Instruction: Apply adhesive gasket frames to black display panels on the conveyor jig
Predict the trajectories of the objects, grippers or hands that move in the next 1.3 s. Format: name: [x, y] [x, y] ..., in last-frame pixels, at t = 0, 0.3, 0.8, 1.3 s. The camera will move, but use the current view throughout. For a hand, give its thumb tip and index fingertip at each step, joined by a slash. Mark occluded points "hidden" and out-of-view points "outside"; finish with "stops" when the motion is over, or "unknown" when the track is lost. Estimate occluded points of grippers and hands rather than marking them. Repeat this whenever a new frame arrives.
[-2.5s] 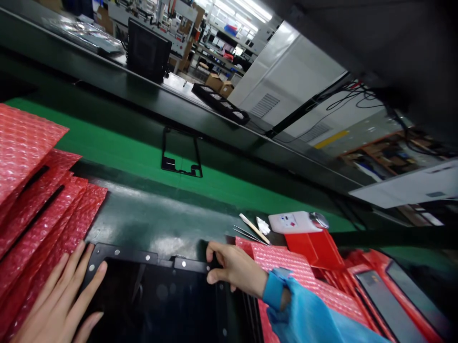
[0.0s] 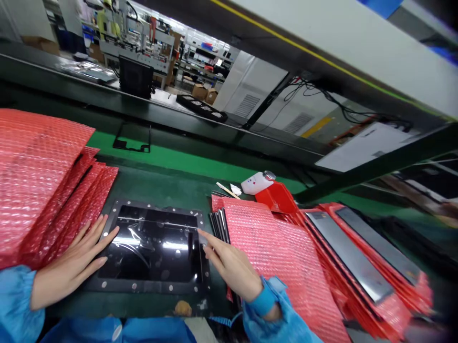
right hand: [209, 245]/[199, 229] [186, 227]/[173, 213] [174, 218]/[161, 204] [175, 214]/[163, 202]

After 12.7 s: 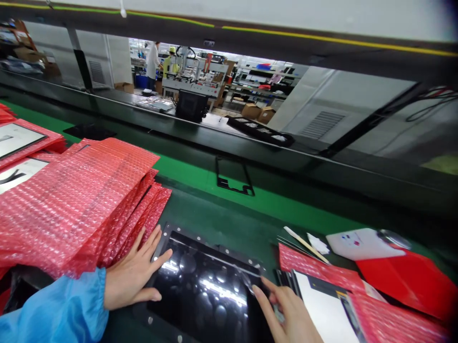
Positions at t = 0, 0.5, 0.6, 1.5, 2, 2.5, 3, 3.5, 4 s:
left hand: [158, 292]/[174, 253] [178, 261]/[176, 231] [179, 262]/[176, 231] [148, 292]/[164, 256] [154, 294]/[167, 257] [150, 294]/[165, 259] [155, 285]/[166, 261] [157, 336]/[158, 256] [159, 333]/[158, 256]

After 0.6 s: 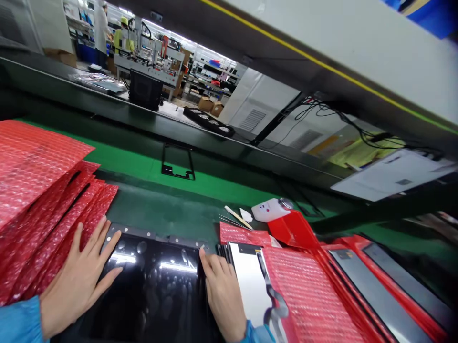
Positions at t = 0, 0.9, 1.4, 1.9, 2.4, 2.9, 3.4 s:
glossy black display panel: [149, 293] [148, 291] [152, 289] [147, 296] [151, 300] stops
left hand: [123, 268]/[122, 233] [87, 312]/[106, 266] [95, 311]/[110, 265] [87, 316]/[107, 269] [94, 303]/[107, 272] outside/[93, 270] outside/[94, 270]
right hand: [214, 272]/[198, 249] [210, 335]/[212, 270] [197, 326]/[204, 272] [212, 293]/[204, 269] [178, 254]/[166, 245] [169, 248]/[162, 246] [174, 243]/[169, 233]

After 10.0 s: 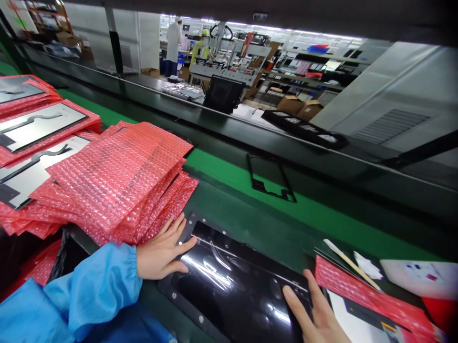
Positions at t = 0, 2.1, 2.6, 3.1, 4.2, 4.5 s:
glossy black display panel: [240, 293] [224, 284] [225, 283] [218, 282] [226, 285] [228, 288]
right hand: [287, 284]/[306, 269] [280, 272]/[293, 271] outside/[305, 315] outside/[303, 313] outside/[304, 314] outside/[307, 325]

